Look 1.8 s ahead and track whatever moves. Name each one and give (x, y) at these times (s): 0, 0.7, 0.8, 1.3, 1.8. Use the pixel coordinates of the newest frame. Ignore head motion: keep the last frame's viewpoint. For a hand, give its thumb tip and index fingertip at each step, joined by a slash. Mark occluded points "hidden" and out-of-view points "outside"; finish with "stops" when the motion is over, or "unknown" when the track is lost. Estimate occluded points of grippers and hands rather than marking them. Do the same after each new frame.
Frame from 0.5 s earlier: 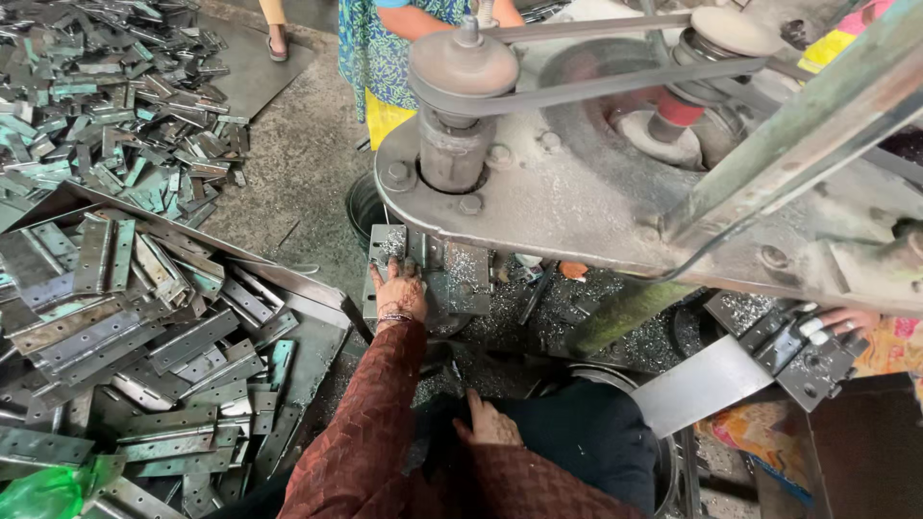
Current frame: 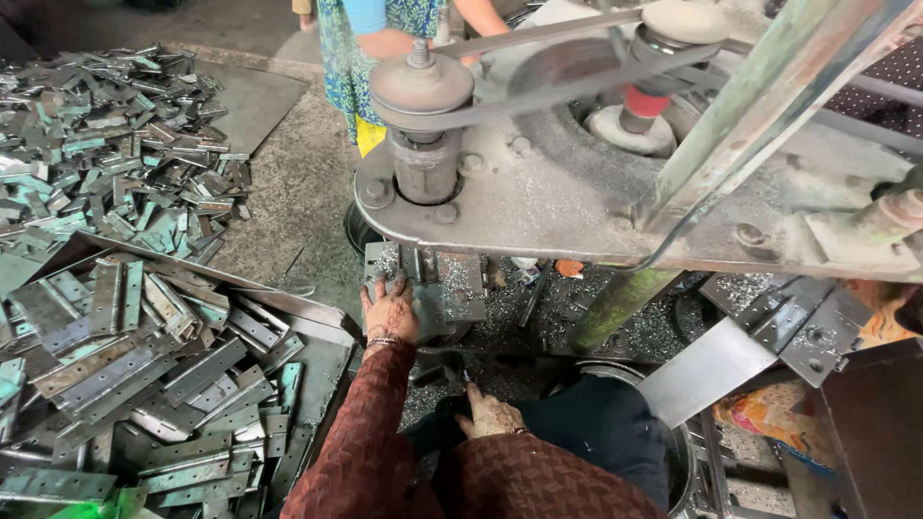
left hand: (411, 307)/(409, 283) (423, 360)/(416, 342) (417, 363)/(419, 338) (411, 358)/(412, 333) (392, 322)/(380, 295)
right hand: (458, 418)/(471, 381) (456, 414)/(467, 375) (456, 415)/(468, 378) (457, 383)/(469, 354) (474, 320)/(483, 302)

